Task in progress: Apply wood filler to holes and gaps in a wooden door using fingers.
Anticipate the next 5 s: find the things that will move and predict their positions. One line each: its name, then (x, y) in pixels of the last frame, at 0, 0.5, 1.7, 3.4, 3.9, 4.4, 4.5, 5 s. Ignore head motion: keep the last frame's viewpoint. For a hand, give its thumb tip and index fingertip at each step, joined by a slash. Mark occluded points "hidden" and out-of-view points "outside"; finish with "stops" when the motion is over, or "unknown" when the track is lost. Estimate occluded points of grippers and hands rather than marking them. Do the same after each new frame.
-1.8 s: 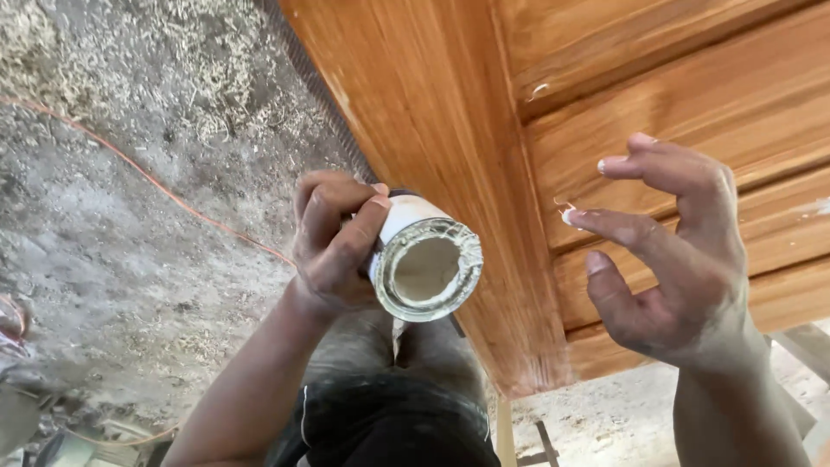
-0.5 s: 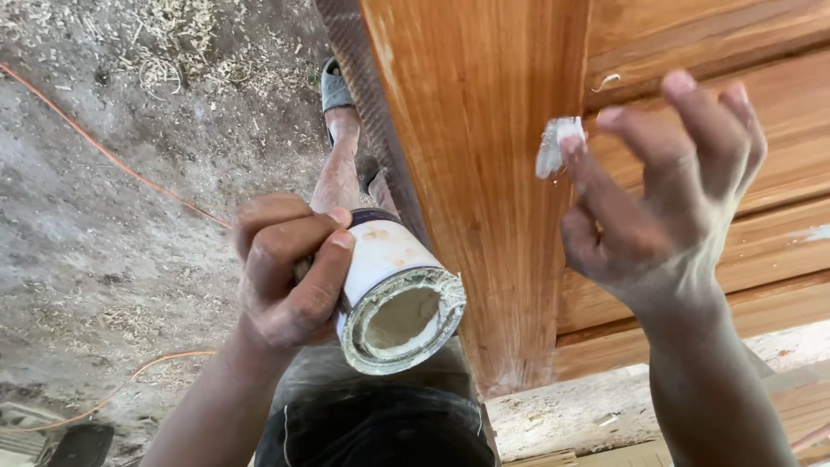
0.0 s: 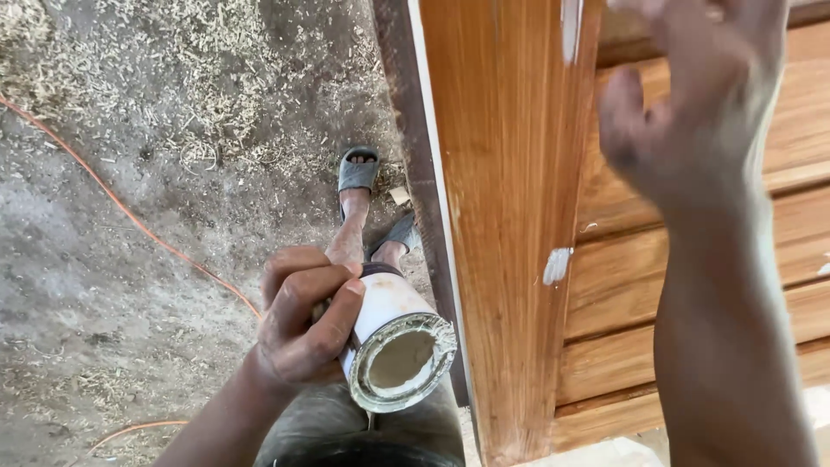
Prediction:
small open can of wood filler: (393, 341) (324, 276) (515, 391) hidden hidden (490, 309) (484, 301) (460, 261)
left hand: (392, 313)/(360, 287) (323, 250)/(280, 208) (515, 357)/(524, 358) unknown
right hand: (662, 95)/(632, 33) (614, 129)/(577, 73) (633, 452)/(634, 434) (530, 406)/(526, 371) (589, 452)/(584, 435) (582, 460)/(584, 445) (578, 458)/(579, 443) outside/(629, 465)

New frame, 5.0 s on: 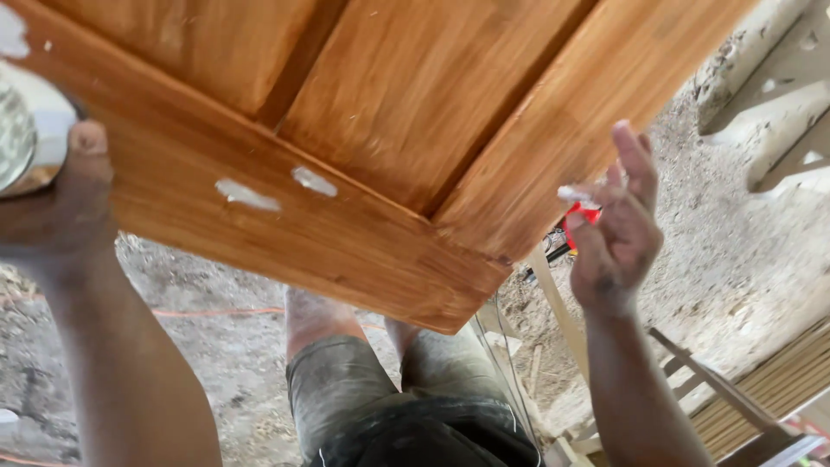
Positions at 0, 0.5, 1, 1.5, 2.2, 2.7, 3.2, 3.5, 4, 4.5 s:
small open can of wood filler: (26, 130) outside outside outside outside outside (217, 145) (217, 112) (246, 121) (220, 92)
left hand: (90, 155)/(59, 131) outside/(13, 147) outside outside (34, 143)/outside (103, 193)/outside (230, 95)/(172, 51) (234, 84)/(166, 18) (257, 97)/(208, 28) (232, 72)/outside
right hand: (579, 215)/(570, 205) (596, 176)/(587, 163) (610, 178)/(591, 145) (599, 182)/(595, 154) (594, 180)/(594, 160) (576, 163)/(578, 117) (565, 96)/(576, 73) (588, 62)/(582, 62) outside outside

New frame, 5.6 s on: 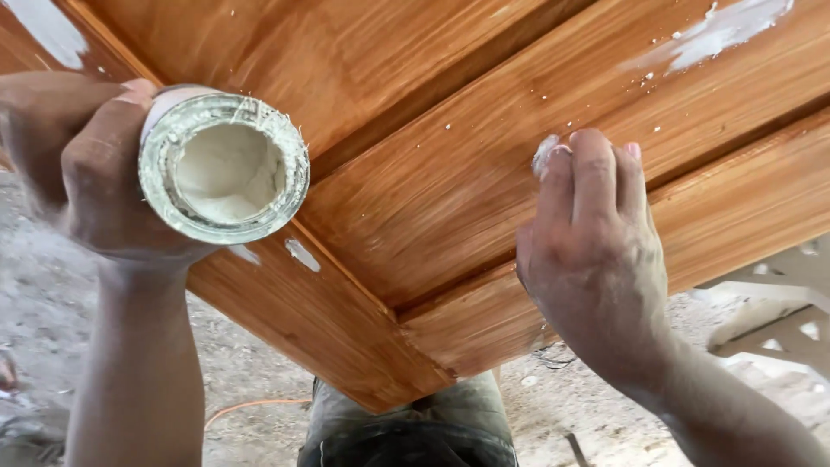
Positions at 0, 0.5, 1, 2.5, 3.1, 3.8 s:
small open can of wood filler: (218, 163) (211, 146) (204, 130) outside (792, 239) outside
right hand: (557, 201)/(567, 145) (586, 197)/(557, 167) (579, 199)/(566, 140) (821, 195)/outside (748, 300)/(805, 245) outside

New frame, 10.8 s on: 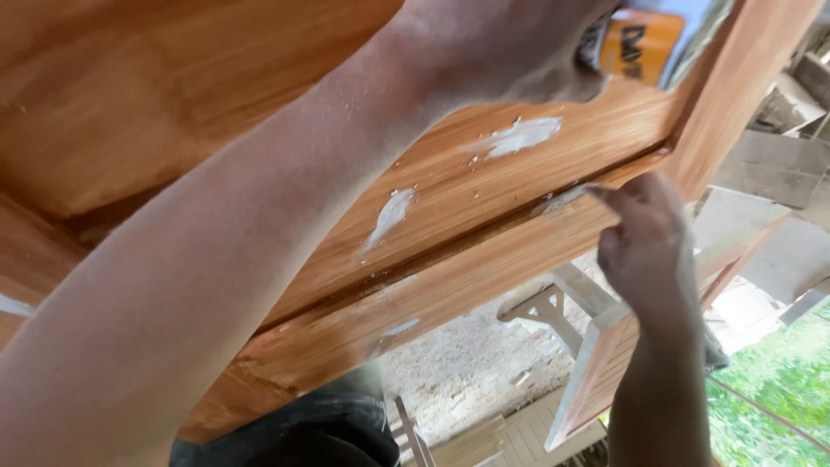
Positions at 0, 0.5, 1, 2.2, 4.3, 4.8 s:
small open can of wood filler: (648, 42) (612, 19) outside outside hidden (796, 147)
right hand: (621, 227)/(592, 183) (618, 229)/(583, 198) (645, 245)/(662, 208) (632, 261)/(645, 238) outside outside

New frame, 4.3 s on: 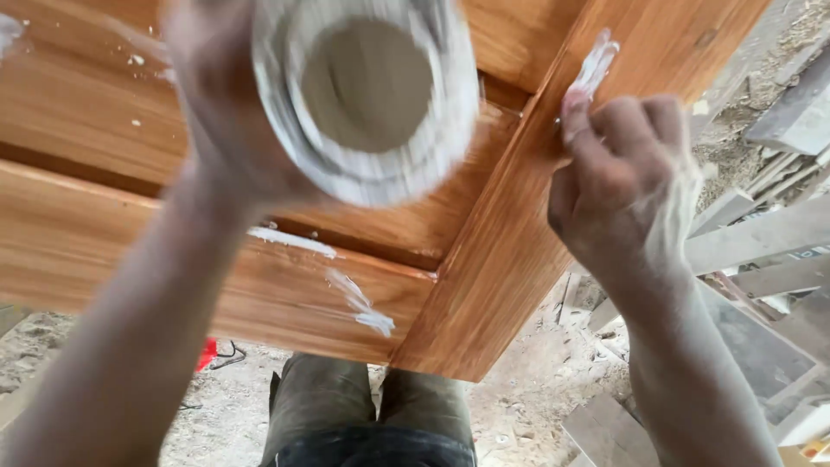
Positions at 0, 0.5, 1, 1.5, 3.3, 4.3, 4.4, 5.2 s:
small open can of wood filler: hidden (516, 325) (526, 346) (462, 305) outside outside outside outside
right hand: (593, 142)/(576, 109) (584, 354)/(591, 329) (520, 421)/(547, 350) (595, 292)/(533, 241) (732, 225)/(726, 193) outside outside unknown

